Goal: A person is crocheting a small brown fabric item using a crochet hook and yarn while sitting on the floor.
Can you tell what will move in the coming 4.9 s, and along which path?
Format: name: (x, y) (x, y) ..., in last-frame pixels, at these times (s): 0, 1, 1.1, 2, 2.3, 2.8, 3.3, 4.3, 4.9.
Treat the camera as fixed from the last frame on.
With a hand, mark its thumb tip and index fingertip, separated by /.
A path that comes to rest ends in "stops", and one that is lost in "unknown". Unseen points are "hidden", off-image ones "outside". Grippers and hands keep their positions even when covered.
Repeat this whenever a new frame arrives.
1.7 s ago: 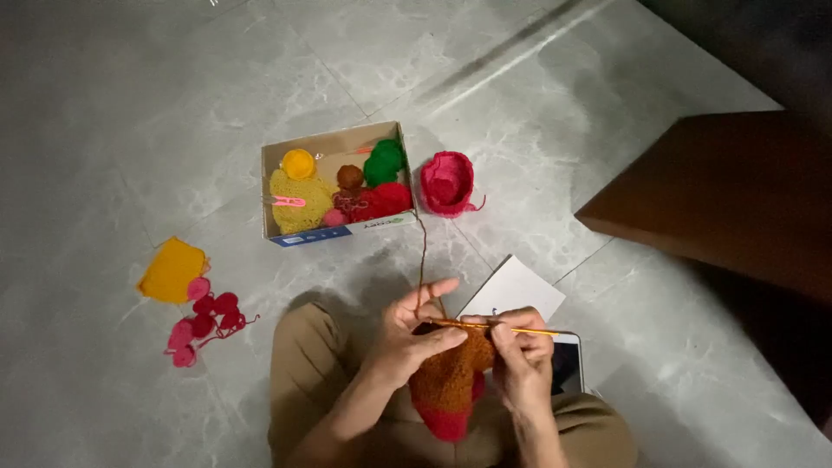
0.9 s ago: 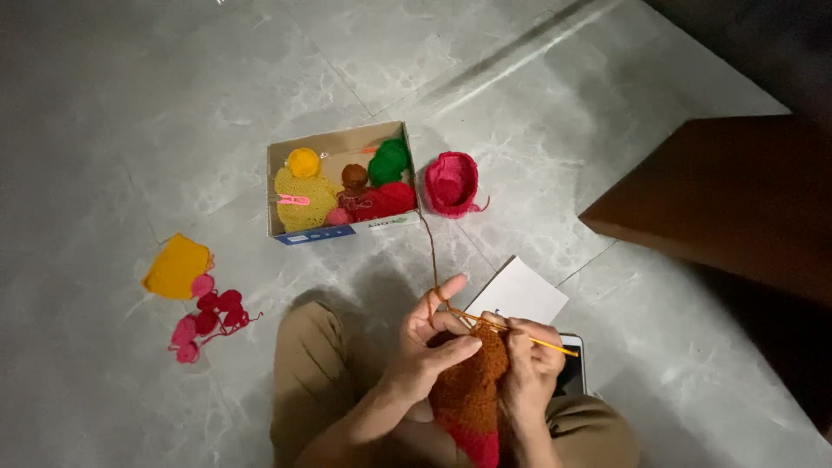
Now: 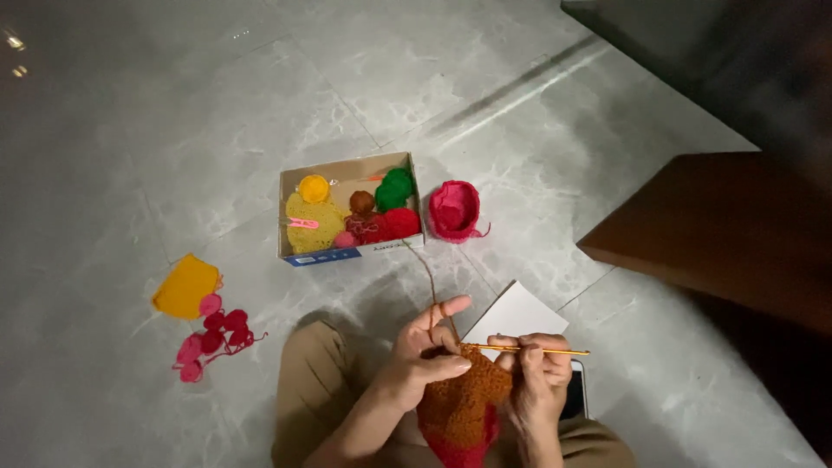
brown and red crochet piece: (462, 407) (455, 385) (456, 393) (447, 412) (450, 412) (461, 406) (459, 407) (462, 408) (490, 413)
gold crochet hook: (525, 348) (509, 341) (511, 339) (528, 348) (515, 346) (516, 348) (526, 342) (511, 349) (527, 349)
left hand: (463, 368)/(466, 303) (470, 364)/(470, 336) (471, 361)/(470, 316) (448, 380)/(476, 340) (468, 375)/(479, 329) (480, 363)/(472, 307) (469, 373)/(475, 315) (479, 365)/(474, 310) (454, 348)/(449, 342)
right hand: (532, 347)/(530, 345) (524, 335)/(515, 333) (528, 333)/(517, 332) (542, 344)/(533, 342) (529, 338)/(520, 337) (509, 347)/(507, 343) (531, 341)/(522, 341) (504, 349)/(498, 344) (528, 347)/(528, 344)

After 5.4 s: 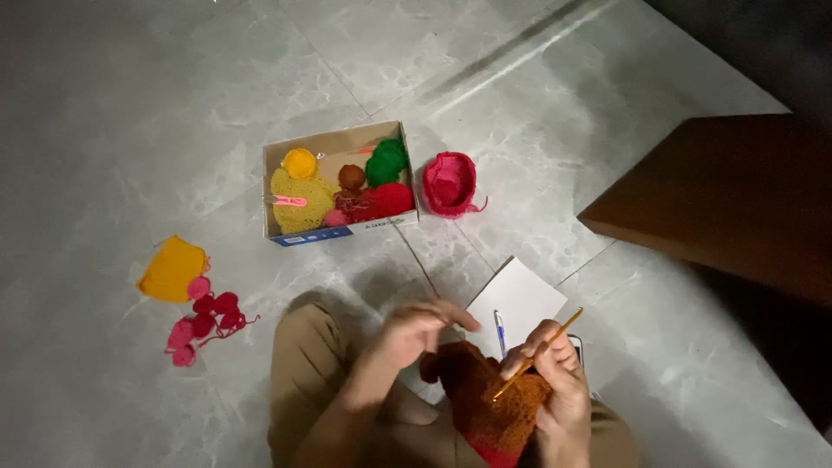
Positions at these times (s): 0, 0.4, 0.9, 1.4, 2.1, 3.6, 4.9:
brown and red crochet piece: (491, 403) (494, 400) (478, 383) (466, 393) (455, 374) (442, 368) (436, 375)
gold crochet hook: (537, 354) (529, 345) (525, 343) (530, 330) (515, 354) (539, 356) (542, 360)
left hand: (438, 323)/(442, 323) (473, 379)/(469, 267) (489, 353)/(470, 274) (471, 369)/(464, 274) (459, 348)/(454, 277) (451, 347)/(450, 282) (452, 348)/(454, 277)
right hand: (543, 348)/(533, 352) (527, 344)/(521, 345) (522, 353)/(523, 349) (535, 328)/(525, 327) (501, 353)/(504, 350) (529, 353)/(527, 349) (521, 351)/(522, 349)

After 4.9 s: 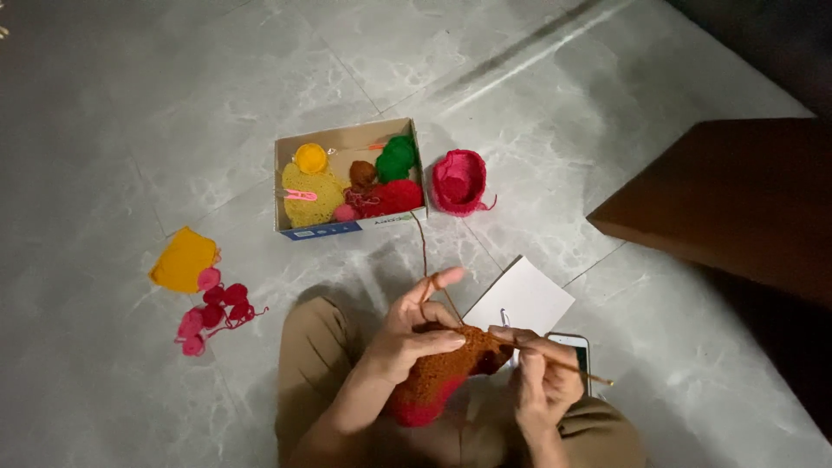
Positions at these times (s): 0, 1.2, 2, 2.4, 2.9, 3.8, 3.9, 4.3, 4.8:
brown and red crochet piece: (442, 372) (437, 373) (444, 390) (431, 384) (455, 384) (454, 372) (455, 366) (443, 384) (448, 373)
gold crochet hook: (549, 359) (548, 331) (509, 376) (542, 350) (522, 360) (539, 353) (517, 361) (507, 371) (546, 357)
left hand: (459, 345)/(461, 274) (452, 353)/(438, 333) (476, 351)/(459, 261) (442, 357)/(466, 285) (474, 350)/(461, 269) (453, 340)/(462, 296) (454, 337)/(459, 290) (455, 354)/(468, 296) (458, 346)/(462, 301)
right hand: (528, 349)/(529, 347) (553, 331)/(542, 328) (484, 359)/(486, 339) (539, 347)/(533, 343) (499, 340)/(505, 329) (521, 352)/(522, 346) (502, 359)/(506, 358) (479, 372)/(482, 357) (537, 354)/(539, 353)

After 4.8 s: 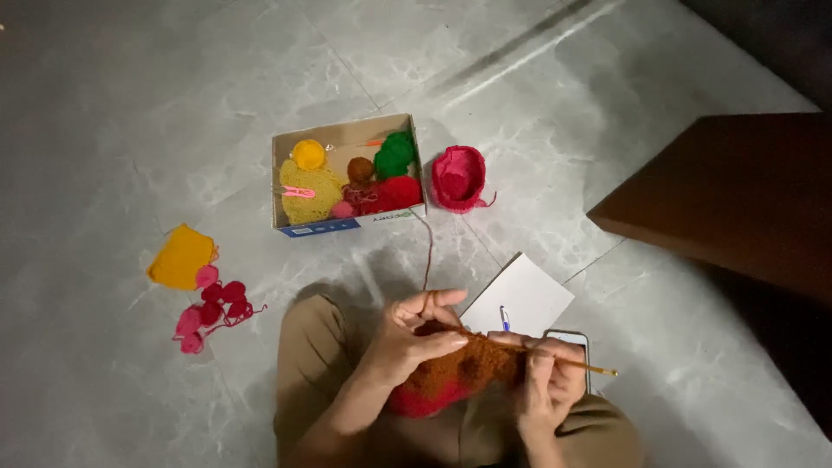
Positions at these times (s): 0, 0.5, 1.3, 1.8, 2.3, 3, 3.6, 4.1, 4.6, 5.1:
gold crochet hook: (549, 356) (540, 341) (514, 359) (555, 359) (519, 357) (534, 350) (521, 338) (526, 366) (526, 335) (513, 341)
left hand: (460, 345)/(463, 300) (468, 351)/(476, 304) (478, 342)/(447, 264) (455, 340)/(463, 295) (482, 347)/(467, 274) (463, 356)/(482, 307) (478, 348)/(452, 258) (463, 354)/(453, 264) (459, 350)/(462, 274) (464, 346)/(464, 282)
right hand: (539, 353)/(541, 352) (541, 337)/(535, 338) (484, 343)/(490, 334) (542, 351)/(543, 351) (499, 346)/(502, 338) (528, 347)/(522, 341) (505, 332)/(497, 328) (493, 355)/(491, 345) (531, 331)/(520, 332) (511, 348)/(512, 338)

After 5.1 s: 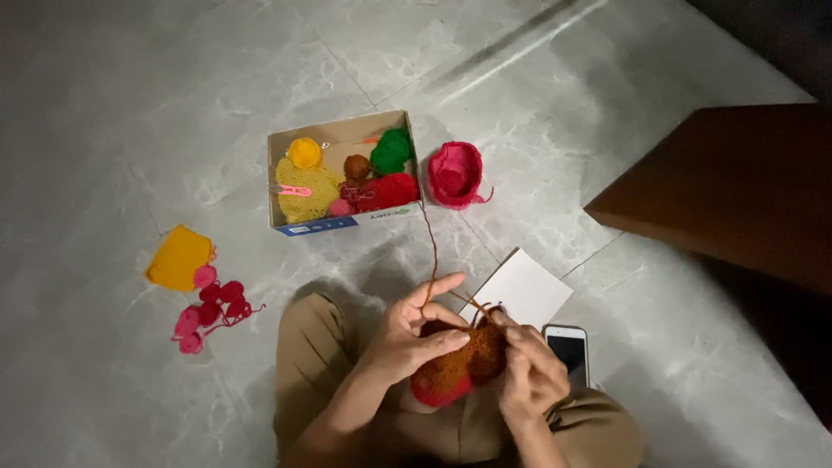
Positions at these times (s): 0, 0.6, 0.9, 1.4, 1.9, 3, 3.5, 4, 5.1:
brown and red crochet piece: (458, 360) (463, 368) (465, 355) (444, 374) (445, 360) (450, 361) (443, 380) (436, 367) (464, 372)
gold crochet hook: (512, 338) (546, 337) (517, 355) (531, 370) (530, 348) (527, 344) (524, 341) (534, 327) (543, 333)
right hand: (510, 345)/(511, 335) (542, 332)/(531, 332) (512, 356)/(511, 352) (512, 369)/(506, 359) (529, 346)/(521, 340) (526, 338)/(519, 334) (514, 343)/(511, 330) (547, 323)/(537, 322) (546, 331)/(533, 328)

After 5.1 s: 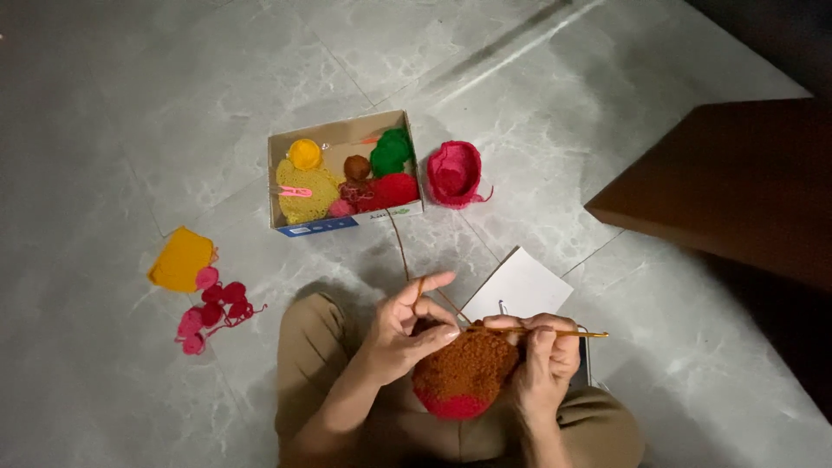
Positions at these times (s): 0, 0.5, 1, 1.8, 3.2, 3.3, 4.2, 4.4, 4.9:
brown and red crochet piece: (463, 371) (454, 365) (457, 369) (443, 358) (457, 370) (458, 372) (459, 366) (474, 360) (458, 372)
gold crochet hook: (542, 331) (511, 338) (539, 330) (544, 363) (523, 350) (505, 343) (524, 340) (513, 334) (523, 324)
left hand: (454, 337)/(452, 276) (462, 353)/(451, 264) (450, 341)/(456, 280) (441, 338)/(446, 292) (482, 350)/(458, 273) (477, 347)/(453, 273) (479, 351)/(464, 274) (471, 344)/(452, 266) (466, 349)/(466, 273)
right hand: (545, 329)/(532, 326) (505, 340)/(503, 326) (548, 327)/(532, 327) (544, 370)/(536, 357) (506, 338)/(504, 334) (479, 345)/(485, 333) (510, 335)/(505, 327) (501, 339)/(504, 332) (544, 320)/(528, 317)

